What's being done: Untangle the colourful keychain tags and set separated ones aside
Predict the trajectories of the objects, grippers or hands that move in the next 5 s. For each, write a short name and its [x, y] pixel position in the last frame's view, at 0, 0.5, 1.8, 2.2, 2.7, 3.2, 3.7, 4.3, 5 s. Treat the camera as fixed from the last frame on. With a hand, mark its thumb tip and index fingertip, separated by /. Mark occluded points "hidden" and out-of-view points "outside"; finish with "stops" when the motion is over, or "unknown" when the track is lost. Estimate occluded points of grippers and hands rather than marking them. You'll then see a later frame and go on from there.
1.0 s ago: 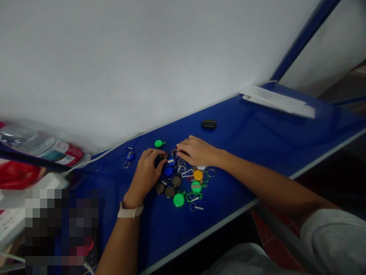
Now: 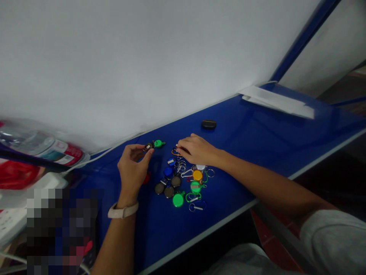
black badge reel keychain: [148, 147] [155, 150] [157, 151] [160, 154] [159, 152] [157, 154] [160, 157] [161, 158] [165, 157]
left hand: [154, 151]/[145, 147] [158, 154]/[153, 145] [160, 155]/[154, 142] [162, 157]/[158, 145] [161, 157]/[157, 145] [161, 157]/[158, 146] [162, 161]/[162, 152] [165, 159]/[164, 154] [169, 157]/[168, 164]
right hand: [177, 149]/[181, 152] [177, 151]/[181, 153] [176, 150]/[181, 153] [177, 149]/[181, 152] [177, 150]/[181, 152] [177, 150]/[181, 152] [176, 151]/[180, 153] [176, 150]/[178, 154] [170, 162]/[174, 158]

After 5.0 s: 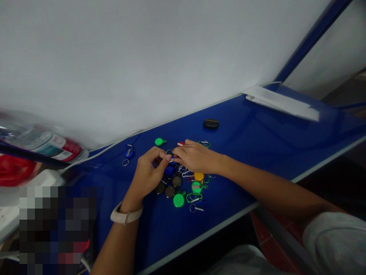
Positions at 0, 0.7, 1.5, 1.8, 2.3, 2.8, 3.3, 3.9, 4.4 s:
left hand: [171, 155]/[169, 163] [159, 157]/[155, 149] [160, 159]/[161, 152] [161, 160]/[160, 157] [168, 157]/[167, 157] [171, 156]/[172, 157] [167, 153]/[168, 156] [172, 157]/[172, 151] [164, 151]/[165, 149]
right hand: [171, 161]/[176, 157] [174, 153]/[178, 152] [174, 155]/[179, 154] [174, 154]/[179, 154] [174, 152]/[178, 153] [175, 151]/[177, 153] [176, 151]/[177, 153] [175, 152]/[175, 156] [171, 167]/[173, 165]

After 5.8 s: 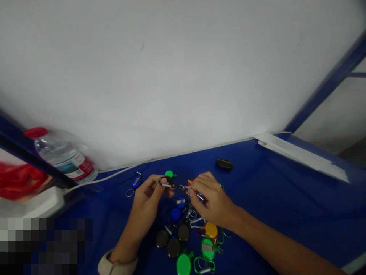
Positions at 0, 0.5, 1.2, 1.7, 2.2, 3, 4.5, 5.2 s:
black badge reel keychain: [168, 182] [165, 181] [156, 186] [138, 182] [120, 180] [129, 194] [133, 192] [133, 192]
red badge reel: hidden hidden [148, 219] [148, 219] [148, 219] [148, 219] [171, 197] [171, 197]
left hand: [168, 179]/[169, 184] [166, 179]/[167, 183] [157, 175]/[162, 178] [137, 169]/[146, 174] [112, 166]/[126, 173] [120, 182]/[124, 175] [176, 196]/[175, 192] [176, 195]/[175, 192]
right hand: [191, 190]/[193, 198] [190, 189]/[193, 198] [191, 190]/[193, 199] [191, 190]/[193, 199] [191, 190]/[193, 199] [191, 190]/[194, 197] [203, 181]/[204, 182] [205, 195]/[206, 197]

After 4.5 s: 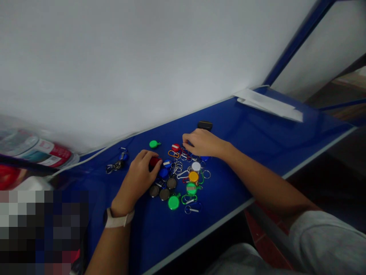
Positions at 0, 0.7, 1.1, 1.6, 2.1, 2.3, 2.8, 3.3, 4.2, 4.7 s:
right hand: [184, 143]/[186, 145] [187, 155]/[188, 156] [187, 155]/[186, 155] [189, 161]/[190, 158] [186, 165]/[188, 163] [185, 171]/[186, 169] [180, 169]/[179, 165] [183, 143]/[183, 144] [183, 149]/[182, 149] [181, 149]/[182, 150]

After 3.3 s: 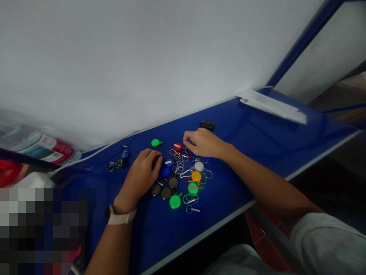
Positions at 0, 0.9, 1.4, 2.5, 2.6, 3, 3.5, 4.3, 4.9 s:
left hand: [162, 158]/[163, 156] [160, 156]/[162, 154] [160, 155]/[163, 154] [157, 150]/[156, 149] [156, 150]/[154, 152] [158, 153]/[158, 153] [161, 156]/[160, 152] [159, 158]/[161, 155] [160, 157]/[162, 155]
right hand: [185, 143]/[185, 144] [185, 148]/[184, 148] [183, 149]/[183, 149] [183, 146]/[183, 146] [185, 145]/[184, 146] [190, 149]/[188, 150] [190, 149]/[191, 152] [189, 149]/[191, 151] [187, 148]/[188, 148]

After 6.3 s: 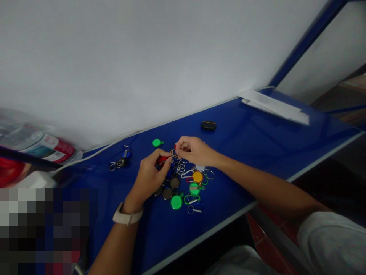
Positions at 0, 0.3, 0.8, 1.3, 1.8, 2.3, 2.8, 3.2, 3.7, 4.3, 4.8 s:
red badge reel: [163, 160] [163, 160] [162, 159] [162, 159] [163, 161] [160, 160] [160, 159] [159, 159] [161, 160] [158, 159] [155, 159]
left hand: [173, 158]/[173, 159] [172, 158]/[173, 158] [171, 156]/[171, 157] [172, 158]/[172, 159] [172, 159]/[173, 161] [170, 158]/[170, 159] [168, 157]/[169, 158] [168, 157]/[170, 159] [169, 158]/[171, 159] [167, 157]/[168, 159] [164, 157]/[165, 158]
right hand: [175, 153]/[177, 152] [174, 153]/[176, 152] [176, 155]/[177, 154] [174, 158]/[176, 158] [173, 157]/[173, 158] [173, 158]/[175, 157] [172, 158]/[174, 159] [172, 160]/[173, 161] [173, 161]/[175, 161] [173, 161]/[175, 162] [175, 151]/[179, 152]

